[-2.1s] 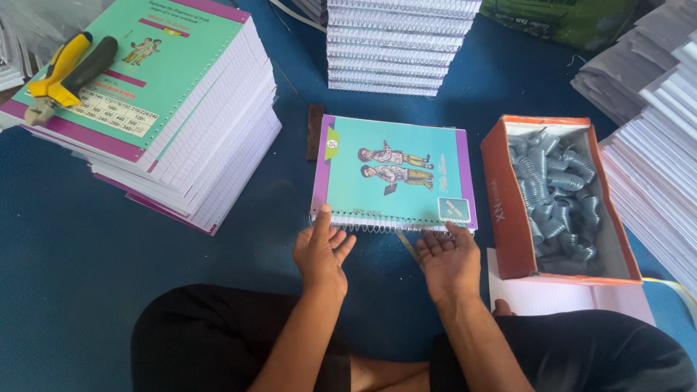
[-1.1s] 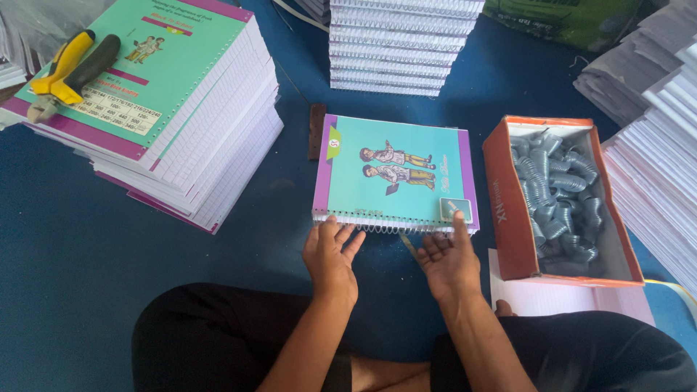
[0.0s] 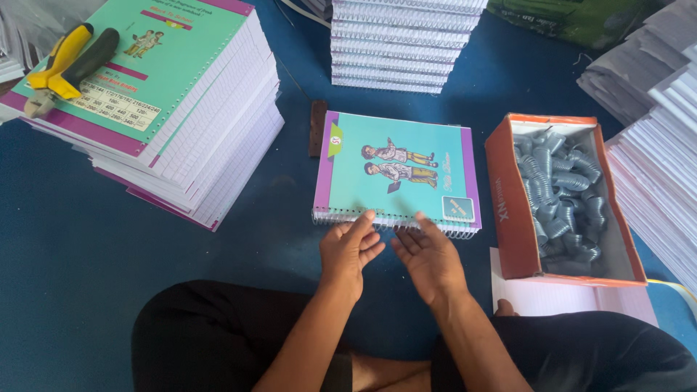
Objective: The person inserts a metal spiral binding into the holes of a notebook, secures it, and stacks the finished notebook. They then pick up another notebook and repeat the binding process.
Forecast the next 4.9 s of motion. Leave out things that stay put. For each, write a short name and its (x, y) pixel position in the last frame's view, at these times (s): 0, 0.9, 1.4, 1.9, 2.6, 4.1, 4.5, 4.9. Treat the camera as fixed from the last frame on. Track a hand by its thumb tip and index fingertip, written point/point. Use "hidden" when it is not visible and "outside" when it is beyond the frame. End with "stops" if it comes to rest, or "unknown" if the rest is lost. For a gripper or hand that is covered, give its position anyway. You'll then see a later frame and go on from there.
left hand: (371, 213)/(369, 221) (327, 208)/(334, 210) (327, 209)/(337, 210) (337, 209)/(340, 214) (364, 217)/(364, 214) (310, 202)/(325, 206) (320, 203)/(326, 183) (327, 206)/(318, 178)
right hand: (422, 219)/(417, 220) (440, 211)/(424, 226) (477, 220)/(453, 223) (468, 217)/(446, 219) (446, 212)/(434, 222) (471, 216)/(453, 220) (484, 207)/(485, 193) (483, 216)/(489, 192)

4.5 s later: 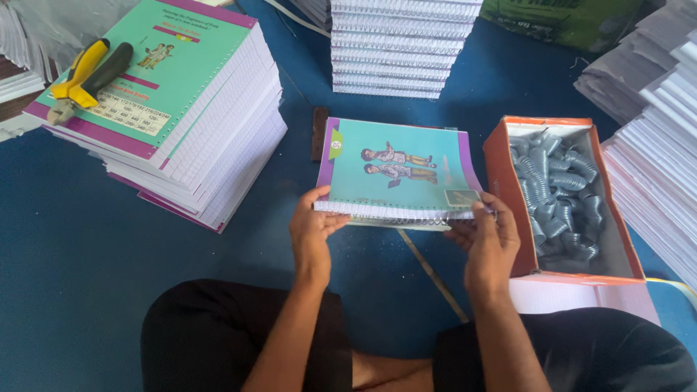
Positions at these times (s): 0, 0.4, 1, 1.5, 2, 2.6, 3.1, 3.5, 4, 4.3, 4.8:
teal and purple spiral-bound notebook: (397, 172) (399, 173) (410, 221) (391, 217) (389, 214) (390, 215) (388, 213) stops
left hand: (322, 203)/(329, 185) (329, 206)/(321, 179) (330, 207)/(319, 187) (329, 209)/(306, 181) (325, 202)/(306, 176) (328, 205)/(317, 187) (331, 215)/(312, 177) (314, 205)/(303, 170) (485, 200)/(491, 180) (478, 199)/(483, 186) (476, 203)/(481, 190)
right hand: (479, 206)/(481, 192) (478, 215)/(484, 192) (506, 213)/(512, 193) (456, 224)/(463, 201) (449, 216)/(457, 191) (451, 214)/(463, 196) (469, 218)/(474, 186) (466, 212)/(478, 184) (489, 205)/(493, 185) (497, 198)/(488, 193) (492, 202)/(483, 204)

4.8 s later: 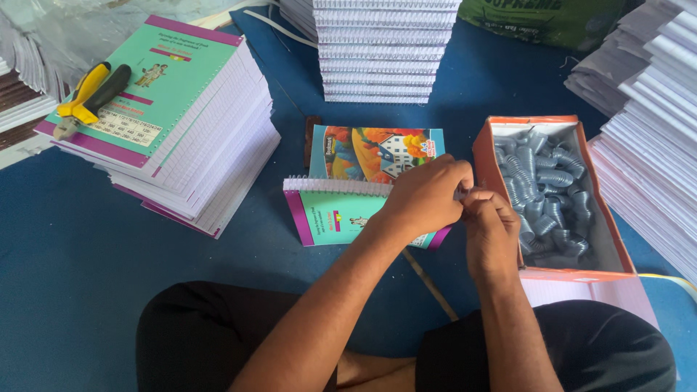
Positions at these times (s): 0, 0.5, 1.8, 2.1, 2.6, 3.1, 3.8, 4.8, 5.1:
teal and purple spiral-bound notebook: (368, 212) (368, 213) (369, 211) (368, 210) (368, 210) (369, 210) (381, 218) (423, 222) (443, 252)
left hand: (457, 201)/(461, 188) (463, 197)/(460, 185) (464, 202)/(465, 189) (464, 197)/(467, 193) (460, 204)/(462, 187) (460, 203)/(457, 187) (405, 201)/(403, 188) (415, 123)/(414, 86) (397, 185)/(426, 162)
right hand: (474, 200)/(466, 202) (474, 201)/(466, 204) (486, 194)/(475, 194) (489, 194)/(478, 190) (484, 192)/(476, 193) (473, 190)/(471, 188) (448, 208)/(459, 179) (439, 207)/(416, 210) (447, 225)/(416, 235)

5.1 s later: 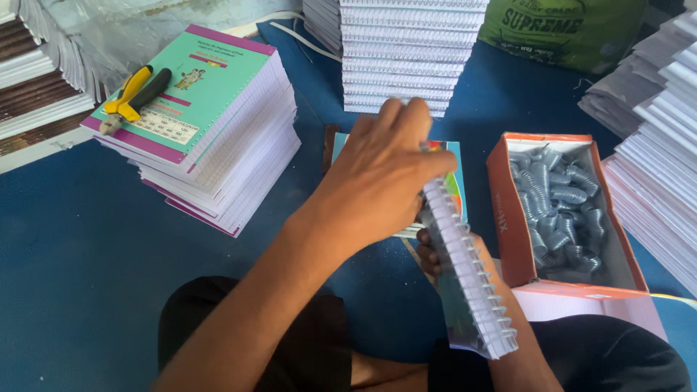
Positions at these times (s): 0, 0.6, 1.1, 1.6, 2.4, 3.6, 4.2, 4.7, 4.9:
teal and purple spiral-bound notebook: (457, 256) (398, 233) (386, 227) (374, 219) (374, 221) (377, 223) stops
left hand: (417, 192)/(445, 171) (379, 227)/(381, 206) (370, 216)/(376, 194) (451, 217)/(452, 198) (464, 216)/(459, 199) (462, 213)/(465, 204) (466, 216)/(471, 209) (465, 216)/(471, 196) (466, 218)/(466, 201)
right hand: (460, 232)/(430, 240) (509, 214)/(464, 202) (447, 233)/(455, 199) (473, 226)/(480, 198) (475, 212)/(465, 207) (475, 215)/(468, 213) (488, 208)/(478, 207) (483, 206)/(475, 207) (487, 208)/(480, 210)

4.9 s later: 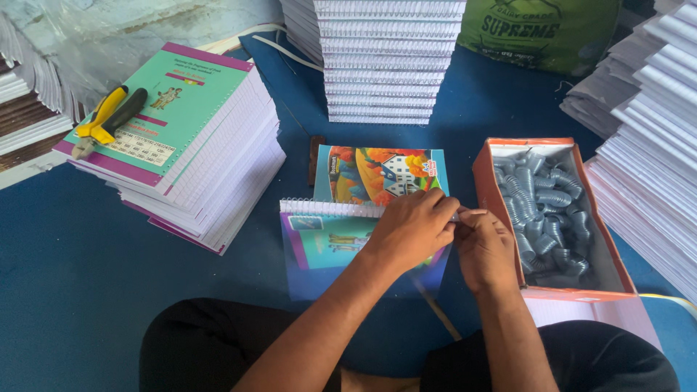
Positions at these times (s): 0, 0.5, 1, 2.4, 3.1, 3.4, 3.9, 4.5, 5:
teal and purple spiral-bound notebook: (362, 237) (362, 238) (369, 244) (380, 242) (400, 190) (406, 98) outside outside outside
left hand: (450, 226)/(449, 209) (435, 238)/(438, 201) (314, 231)/(299, 193) (316, 258)/(310, 240) (314, 217)/(313, 209) (314, 113)/(315, 112) outside outside outside
right hand: (472, 215)/(464, 216) (448, 234)/(442, 198) (426, 237)/(429, 224) (434, 259)/(443, 241) (481, 213)/(474, 207) (503, 117)/(492, 127) outside outside outside

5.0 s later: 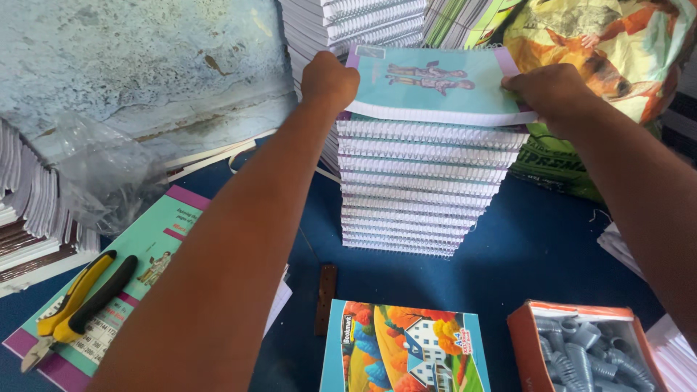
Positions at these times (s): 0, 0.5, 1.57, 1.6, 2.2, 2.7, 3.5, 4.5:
left hand: (350, 71)/(337, 69) (357, 80)/(347, 75) (393, 346)/(389, 318) (394, 353)/(390, 324) (385, 381)/(384, 352) (261, 296)/(259, 269) (240, 269)/(227, 222) (239, 261)/(219, 237)
right hand: (521, 101)/(500, 85) (494, 83)/(494, 97) (465, 300)/(452, 296) (457, 309)/(446, 304) (418, 343)/(422, 341) (418, 341)/(421, 338) (416, 338)/(418, 332) (299, 273)/(290, 273)

